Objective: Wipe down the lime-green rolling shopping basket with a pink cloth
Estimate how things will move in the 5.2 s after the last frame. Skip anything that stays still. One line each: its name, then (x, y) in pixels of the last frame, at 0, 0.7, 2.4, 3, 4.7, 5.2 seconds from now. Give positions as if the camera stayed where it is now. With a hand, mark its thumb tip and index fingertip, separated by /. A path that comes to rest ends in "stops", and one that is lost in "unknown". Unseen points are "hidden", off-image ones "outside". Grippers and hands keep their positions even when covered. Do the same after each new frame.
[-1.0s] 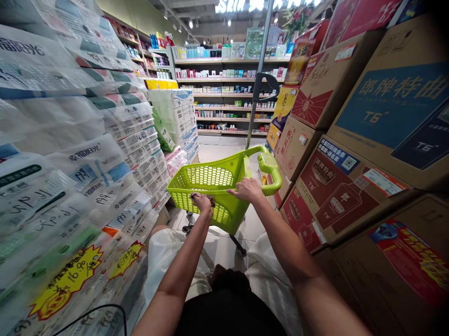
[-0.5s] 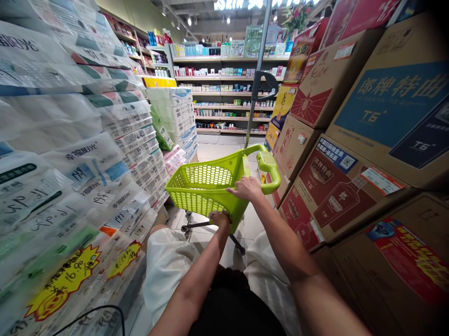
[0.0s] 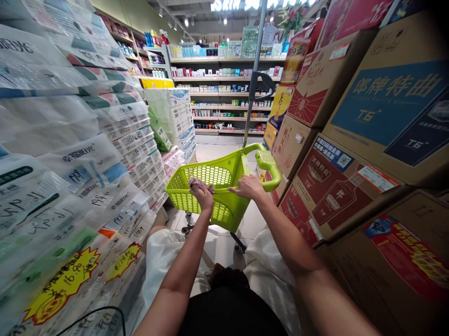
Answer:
lime-green rolling shopping basket: (217, 189) (224, 187) (233, 185) stops
pink cloth: hidden (173, 192) (186, 186) (198, 199) (183, 195) (194, 206)
right hand: (227, 188)/(241, 189) (240, 186)/(249, 184) (220, 200)/(225, 204) (219, 199)/(225, 204) (216, 199)/(218, 204) (217, 199)/(220, 203)

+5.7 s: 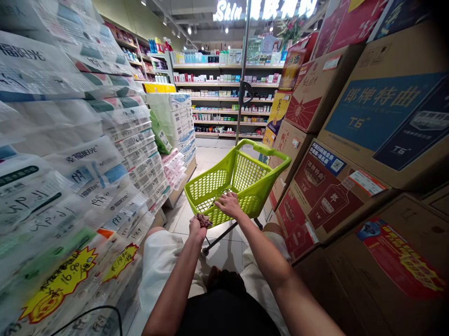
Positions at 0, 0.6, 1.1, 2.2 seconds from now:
pink cloth: (203, 221) (190, 201) (192, 202) (200, 195)
left hand: (198, 209)/(197, 214) (191, 207)/(190, 202) (191, 209)/(193, 205) (202, 199)/(202, 199)
right hand: (215, 201)/(218, 205) (217, 205)/(220, 209) (233, 204)/(230, 208) (222, 212)/(227, 221)

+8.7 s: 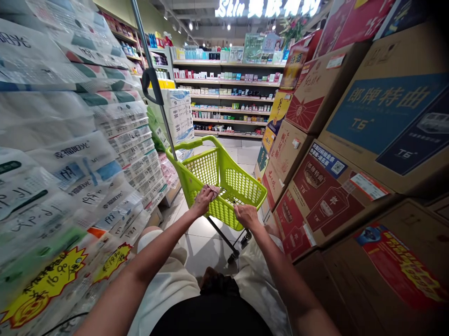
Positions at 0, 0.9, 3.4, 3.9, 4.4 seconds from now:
pink cloth: (212, 190) (186, 182) (188, 194) (182, 183) (175, 171)
left hand: (206, 202)/(215, 194) (191, 191)/(189, 181) (196, 196)/(195, 194) unknown
right hand: (236, 206)/(239, 214) (240, 207)/(240, 215) (239, 213)/(237, 222) stops

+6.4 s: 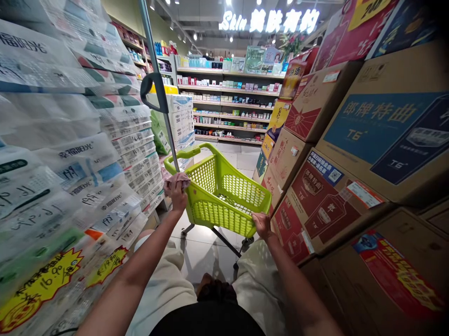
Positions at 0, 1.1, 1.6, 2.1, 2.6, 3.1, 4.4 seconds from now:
lime-green rolling shopping basket: hidden (218, 191) (218, 189) (218, 188) (214, 195) (212, 203) (212, 218)
pink cloth: (179, 179) (169, 167) (186, 196) (184, 184) (186, 193) hidden (217, 166)
left hand: (183, 192)/(187, 179) (172, 177)/(174, 167) (193, 204)/(191, 192) (190, 186)/(186, 178) (191, 194)/(189, 188) unknown

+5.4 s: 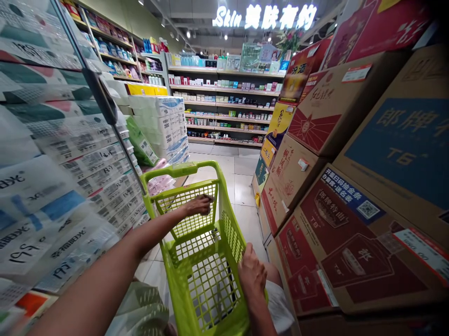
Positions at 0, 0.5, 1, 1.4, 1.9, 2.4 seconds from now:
pink cloth: (208, 200) (202, 207) (172, 204) (215, 189) hidden hidden
left hand: (204, 207)/(207, 210) (197, 216)/(199, 217) (170, 213)/(165, 216) (212, 195)/(214, 198) unknown

